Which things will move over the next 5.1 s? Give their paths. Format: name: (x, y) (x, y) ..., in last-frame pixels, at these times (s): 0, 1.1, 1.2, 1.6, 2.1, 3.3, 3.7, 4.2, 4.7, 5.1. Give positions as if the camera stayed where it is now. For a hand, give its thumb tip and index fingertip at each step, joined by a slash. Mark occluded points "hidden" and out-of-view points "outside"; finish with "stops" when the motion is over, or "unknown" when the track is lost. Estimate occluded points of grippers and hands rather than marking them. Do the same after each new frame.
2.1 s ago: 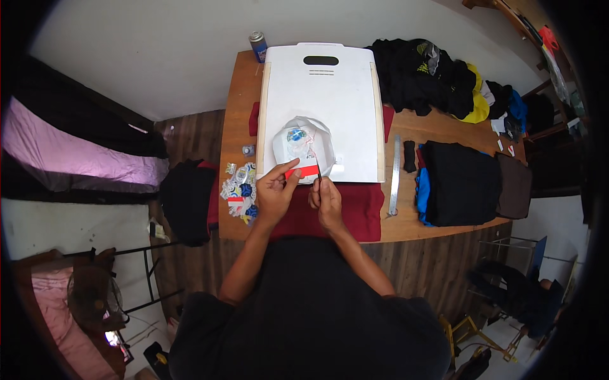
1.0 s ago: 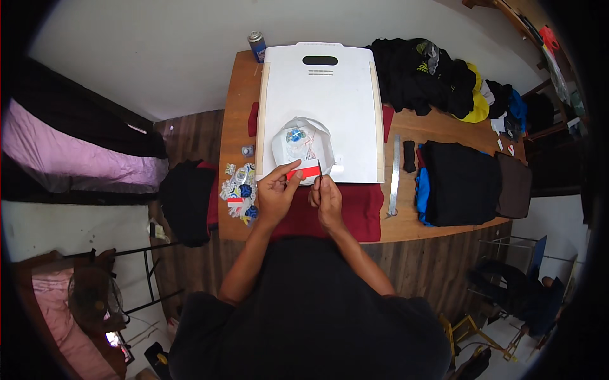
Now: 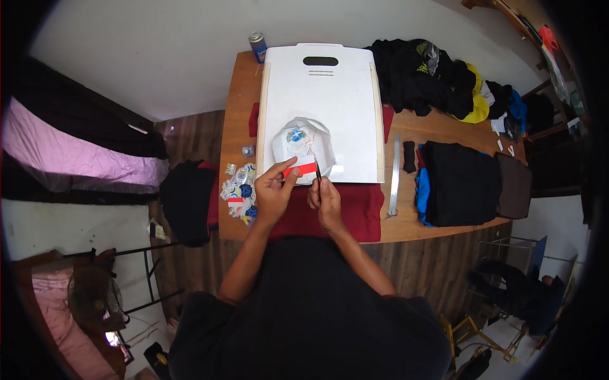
red-handled thread snips: (318, 175) (330, 170) (333, 169) (330, 165) (317, 175) stops
right hand: (322, 178)/(310, 189) (311, 167)/(309, 165) (313, 166)/(311, 166) (322, 166)/(313, 166) (318, 180)/(305, 185) stops

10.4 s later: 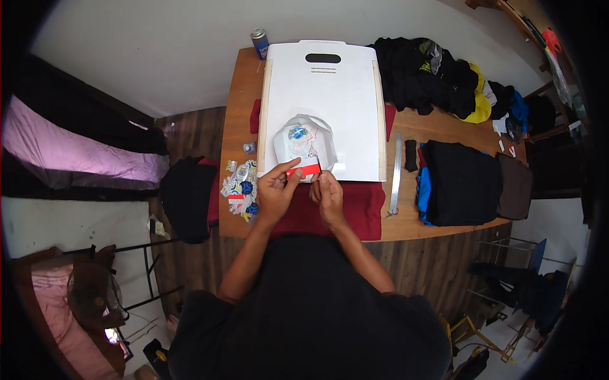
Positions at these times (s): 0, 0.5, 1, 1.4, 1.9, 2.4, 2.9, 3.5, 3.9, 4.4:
red and white flag patch: (304, 168) (301, 162) (298, 160) (285, 164) (269, 180) (256, 175) (271, 195) (278, 198) stops
red-handled thread snips: (321, 171) (327, 167) (324, 154) (335, 145) (317, 180) (325, 194) (327, 211) (332, 211) (336, 207) (337, 209)
left hand: (296, 170)/(295, 155) (293, 163)/(291, 150) (290, 160)/(286, 148) (280, 164)/(268, 151) (266, 179)/(263, 171) (253, 173)/(254, 169) (268, 199)/(263, 192) (268, 189)/(267, 183) (271, 188)/(273, 177) (274, 191)/(270, 177)
right hand: (320, 172)/(309, 179) (328, 167)/(314, 175) (314, 155)/(312, 162) (323, 148)/(325, 156) (302, 185)/(308, 190) (309, 196)/(314, 200) (314, 215)/(319, 220) (319, 214)/(323, 219) (323, 210)/(327, 215) (324, 212)/(328, 216)

